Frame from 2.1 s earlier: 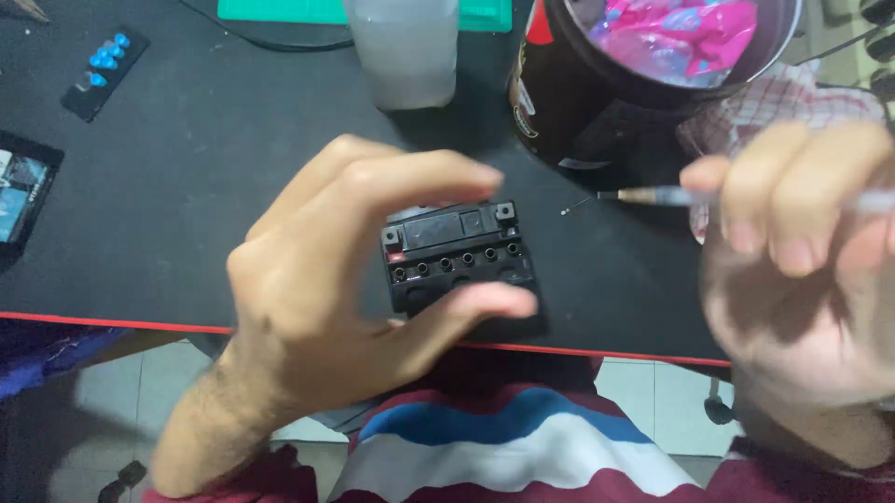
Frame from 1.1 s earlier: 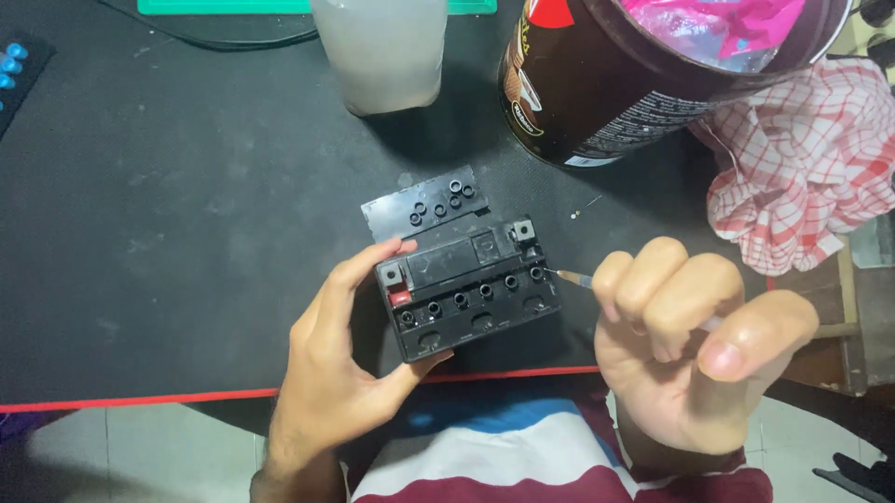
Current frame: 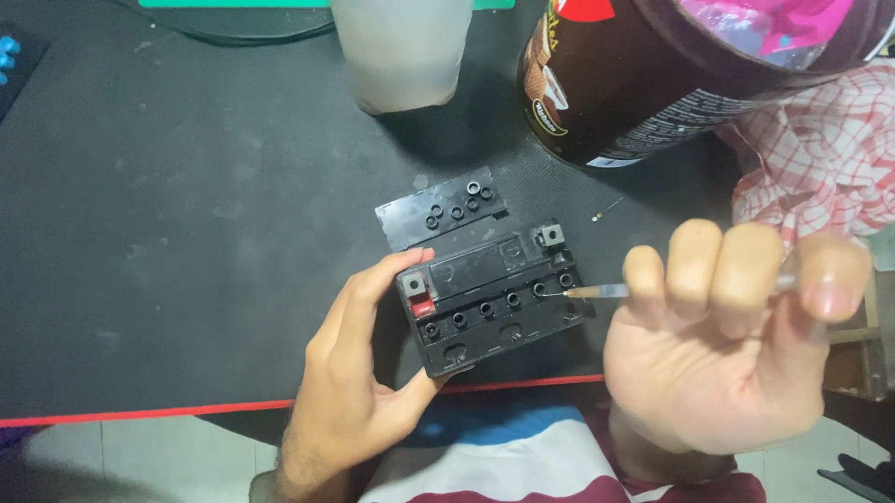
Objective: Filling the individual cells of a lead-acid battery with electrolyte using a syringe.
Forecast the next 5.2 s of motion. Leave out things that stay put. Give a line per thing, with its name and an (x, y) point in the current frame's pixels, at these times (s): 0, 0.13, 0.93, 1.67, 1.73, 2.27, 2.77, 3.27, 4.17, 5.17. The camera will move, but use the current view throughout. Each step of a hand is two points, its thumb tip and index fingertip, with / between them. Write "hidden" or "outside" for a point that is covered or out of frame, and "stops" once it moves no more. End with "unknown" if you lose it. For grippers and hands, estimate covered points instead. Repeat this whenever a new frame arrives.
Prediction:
thin clear syringe with needle: (664, 288) (656, 269) (618, 287) (627, 319) (629, 328) hidden hidden hidden hidden hidden
black lead-acid battery: (491, 298) (490, 297) (490, 299) (495, 329) stops
left hand: (447, 343)/(414, 258) (441, 341)/(416, 257) (443, 348)/(416, 258) (469, 440)/(403, 305) (481, 435)/(448, 329) (629, 384)/(683, 352) (678, 298)/(627, 338) (744, 322)/(788, 300) (720, 299)/(685, 307) (779, 297)/(783, 273)
right hand: (800, 298)/(802, 325) (789, 261)/(801, 286) (748, 288)/(733, 305) (685, 327)/(652, 319) (672, 330)/(655, 325) (634, 337)/(591, 297) (615, 276)/(644, 319) (626, 256)/(689, 286) (626, 263)/(701, 281) (638, 329)/(602, 303)

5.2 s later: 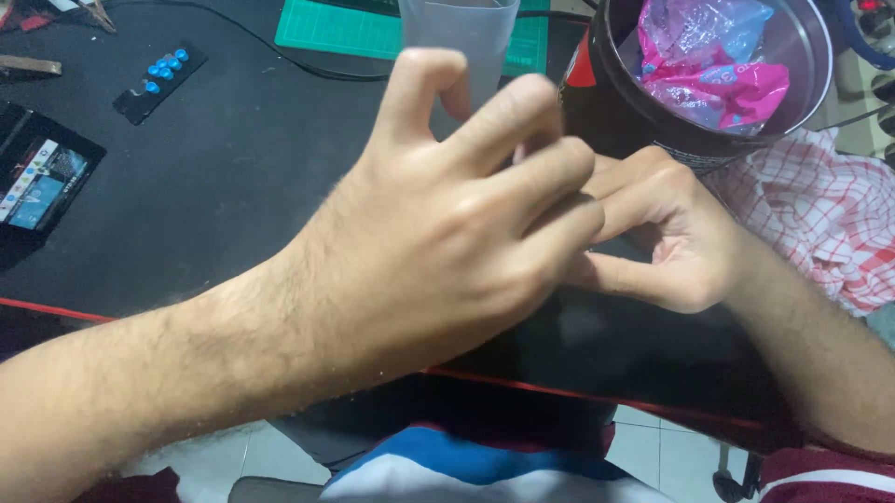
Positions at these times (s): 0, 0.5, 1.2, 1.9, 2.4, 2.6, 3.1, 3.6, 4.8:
thin clear syringe with needle: hidden hidden hidden hidden hidden hidden (591, 270) (595, 249) (578, 252)
left hand: (580, 186)/(603, 192) (568, 190)/(558, 215) (581, 177)/(563, 211) (577, 181)/(590, 226) (591, 233)/(564, 234) (578, 235)/(555, 233) (651, 237)/(592, 243) (575, 223)/(544, 258) (548, 249)/(525, 278)
right hand: (561, 280)/(544, 267) (551, 273)/(541, 279) (557, 271)/(564, 278) (558, 271)/(572, 282) (555, 268)/(551, 277) (548, 265)/(547, 277) (565, 276)/(587, 280) (550, 269)/(596, 271) (567, 272)/(574, 284)

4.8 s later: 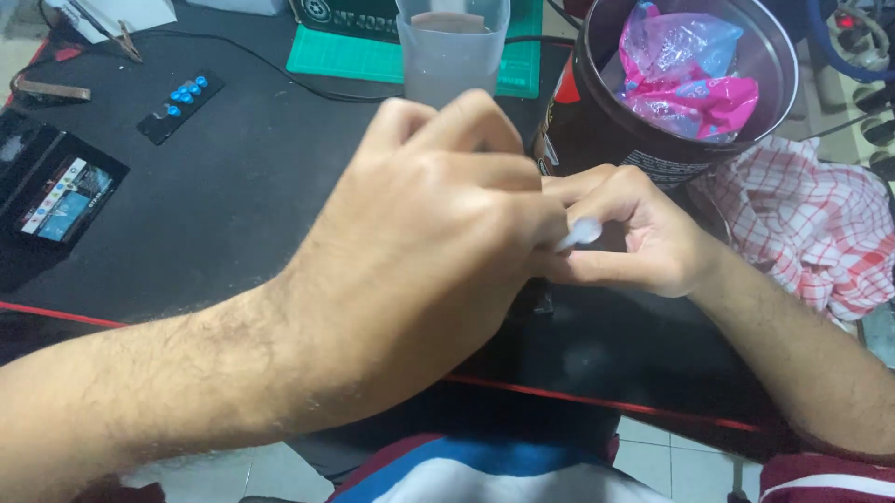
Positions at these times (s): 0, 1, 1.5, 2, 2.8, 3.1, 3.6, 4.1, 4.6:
thin clear syringe with needle: (562, 243) (576, 247) (570, 235) (560, 237) (606, 215) (704, 125) outside outside outside
left hand: (532, 239)/(512, 266) (574, 205)/(527, 243) (553, 225)/(527, 253) (594, 210)/(580, 234) (762, 209)/(717, 77) unknown
right hand: (554, 262)/(562, 276) (540, 268)/(581, 269) (544, 264)/(572, 273) (546, 274)/(558, 278) (598, 257)/(547, 237) (870, 123)/(718, 97) unknown

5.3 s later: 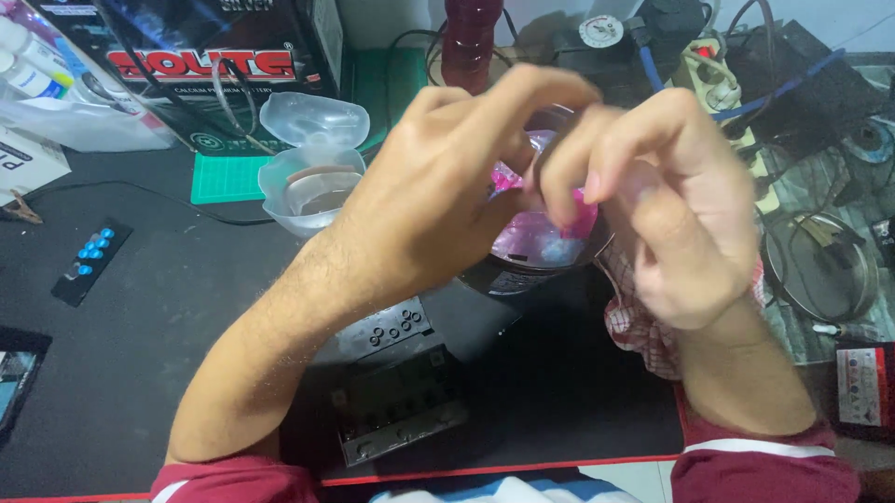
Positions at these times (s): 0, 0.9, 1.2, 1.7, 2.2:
thin clear syringe with needle: (538, 184) (560, 190) (552, 199) (564, 212) (574, 228)
left hand: (580, 211)/(594, 126) (523, 164)/(513, 198) (549, 187)/(529, 208) (558, 198)/(527, 211) (576, 192)/(544, 227)
right hand: (632, 181)/(619, 182) (719, 218)/(695, 196) (593, 178)/(623, 202) (672, 235)/(673, 237) (606, 212)/(637, 253)

